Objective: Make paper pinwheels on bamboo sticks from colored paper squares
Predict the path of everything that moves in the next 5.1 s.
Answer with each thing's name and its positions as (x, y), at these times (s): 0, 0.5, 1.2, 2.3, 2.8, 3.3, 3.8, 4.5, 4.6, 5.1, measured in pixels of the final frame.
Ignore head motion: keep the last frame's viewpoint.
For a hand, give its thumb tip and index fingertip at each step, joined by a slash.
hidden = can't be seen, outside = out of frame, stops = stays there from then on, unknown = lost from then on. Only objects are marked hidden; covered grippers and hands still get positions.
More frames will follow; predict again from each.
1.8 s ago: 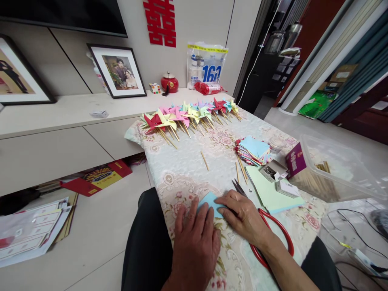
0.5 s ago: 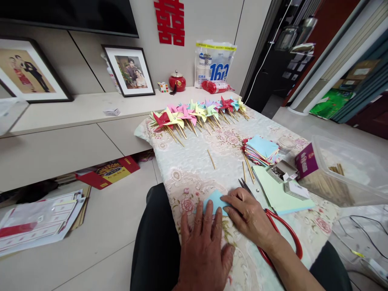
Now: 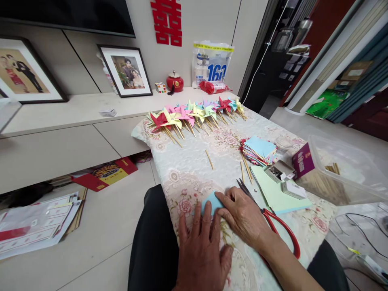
light blue folded paper: (212, 203) (211, 203) (214, 203) (227, 199) (234, 207) (233, 209) (229, 203) (228, 197) stops
left hand: (234, 244)/(222, 213) (234, 244)/(222, 212) (221, 242)/(215, 215) (215, 232)/(224, 212) (225, 220)/(228, 208) (232, 205)/(228, 205) (227, 197)/(221, 200) (227, 199)/(226, 202) (230, 205)/(226, 198) (231, 205)/(223, 197)
right hand: (218, 208)/(214, 195) (219, 205)/(214, 194) (225, 207)/(218, 206) (250, 192)/(243, 181) (241, 203)/(237, 180) (237, 204)/(233, 188) (243, 205)/(236, 191) (237, 205)/(233, 205) (237, 204)/(234, 205) (235, 206)/(235, 210)

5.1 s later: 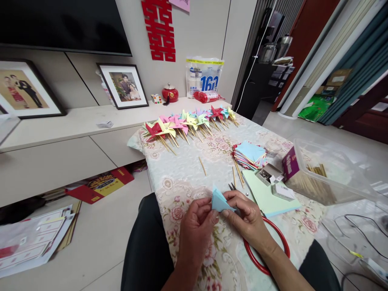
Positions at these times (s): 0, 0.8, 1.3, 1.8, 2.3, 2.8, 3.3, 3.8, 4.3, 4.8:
light blue folded paper: (220, 202) (221, 203) (229, 208) (233, 211) (231, 210) (235, 212) (226, 202) (218, 205) (214, 205) (214, 204)
left hand: (220, 209)/(214, 202) (218, 209)/(213, 205) (218, 216)/(219, 206) (226, 216)/(226, 218) (226, 211)/(222, 218) (229, 215)/(226, 221) (222, 207)/(220, 214) (210, 210)/(208, 207) (208, 230)/(213, 214) (211, 231)/(213, 214)
right hand: (224, 210)/(224, 214) (225, 206)/(229, 214) (228, 213)/(225, 207) (231, 210)/(231, 212) (231, 209)/(229, 203) (229, 210)/(231, 213) (224, 213)/(224, 206) (221, 212)/(218, 190) (219, 213)/(214, 194) (220, 231)/(211, 218)

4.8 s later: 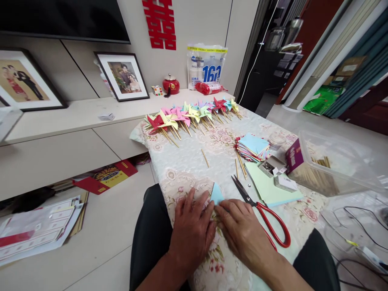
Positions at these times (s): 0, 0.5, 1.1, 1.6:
light blue folded paper: (216, 194) (217, 194) (217, 196) (229, 206)
left hand: (214, 219)/(216, 204) (213, 223)/(217, 204) (209, 223)/(215, 201) (207, 225)/(197, 196)
right hand: (223, 218)/(214, 207) (224, 221)/(216, 208) (228, 216)/(220, 212) (246, 214)/(239, 205)

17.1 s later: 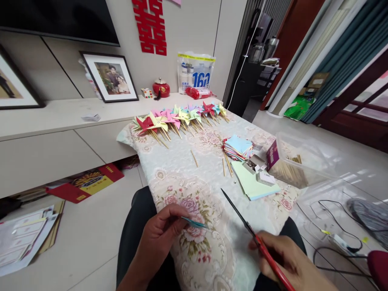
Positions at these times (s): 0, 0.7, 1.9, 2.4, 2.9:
light blue folded paper: (195, 222) (213, 155) (219, 162) (219, 165) (219, 172)
left hand: (186, 217)/(188, 219) (211, 156)/(206, 155) (219, 162)/(216, 159) (211, 155)/(217, 163) (220, 169)/(219, 168)

